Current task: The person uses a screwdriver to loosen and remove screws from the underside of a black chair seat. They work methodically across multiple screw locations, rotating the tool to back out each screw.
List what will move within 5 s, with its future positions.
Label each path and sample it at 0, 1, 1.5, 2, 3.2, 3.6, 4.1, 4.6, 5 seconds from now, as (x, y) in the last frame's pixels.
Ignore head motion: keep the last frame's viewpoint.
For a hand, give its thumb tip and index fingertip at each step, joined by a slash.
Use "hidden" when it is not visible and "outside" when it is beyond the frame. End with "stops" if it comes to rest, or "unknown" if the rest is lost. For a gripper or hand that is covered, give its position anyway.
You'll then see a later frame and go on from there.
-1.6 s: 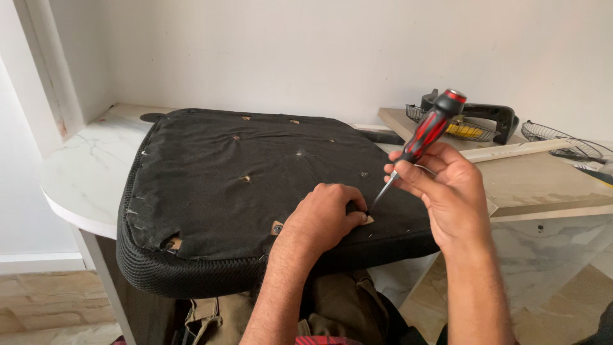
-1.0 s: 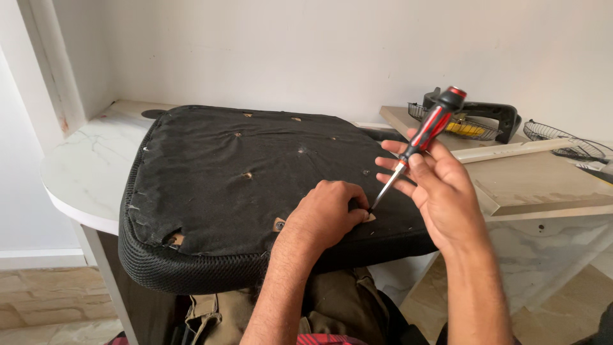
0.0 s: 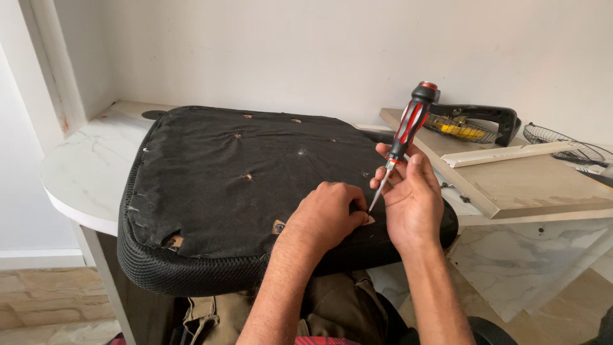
red and black screwdriver: (405, 136) (407, 139) (418, 152) (420, 143) (396, 139) (414, 144) (408, 143) stops
right hand: (415, 159)/(402, 143) (417, 160)/(392, 147) (427, 158)/(392, 144) (399, 161)/(389, 152) (376, 190)/(372, 183) (376, 192)/(383, 186) (372, 192)/(384, 187) (369, 193)/(384, 190) (367, 191)/(386, 192)

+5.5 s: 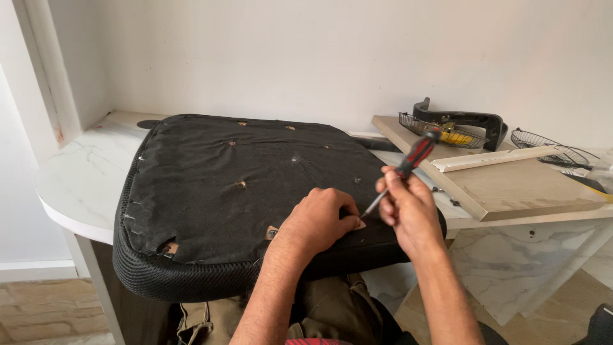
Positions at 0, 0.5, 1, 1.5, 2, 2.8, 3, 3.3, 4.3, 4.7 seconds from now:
red and black screwdriver: (406, 169) (425, 192) (431, 181) (410, 150) (400, 137) (392, 140) (393, 141) (383, 137) stops
black padded chair seat: (263, 197) (264, 199) (251, 196) (244, 200) stops
small black screw: (362, 218) (356, 208) (350, 197) (343, 186) (347, 192) stops
left hand: (358, 225)/(353, 217) (359, 267)/(359, 216) (299, 264)/(320, 230) (332, 244)/(311, 224) (332, 196)/(335, 195) (337, 197)/(333, 195) (338, 197)/(335, 194) stops
right hand: (391, 174)/(387, 172) (397, 169)/(397, 166) (396, 173)/(412, 170) (383, 150)/(382, 158) (383, 135)/(385, 146) (372, 141)/(375, 149) (372, 142)/(374, 148) (364, 148)/(378, 139) (368, 148)/(372, 132) (369, 149)/(372, 132)

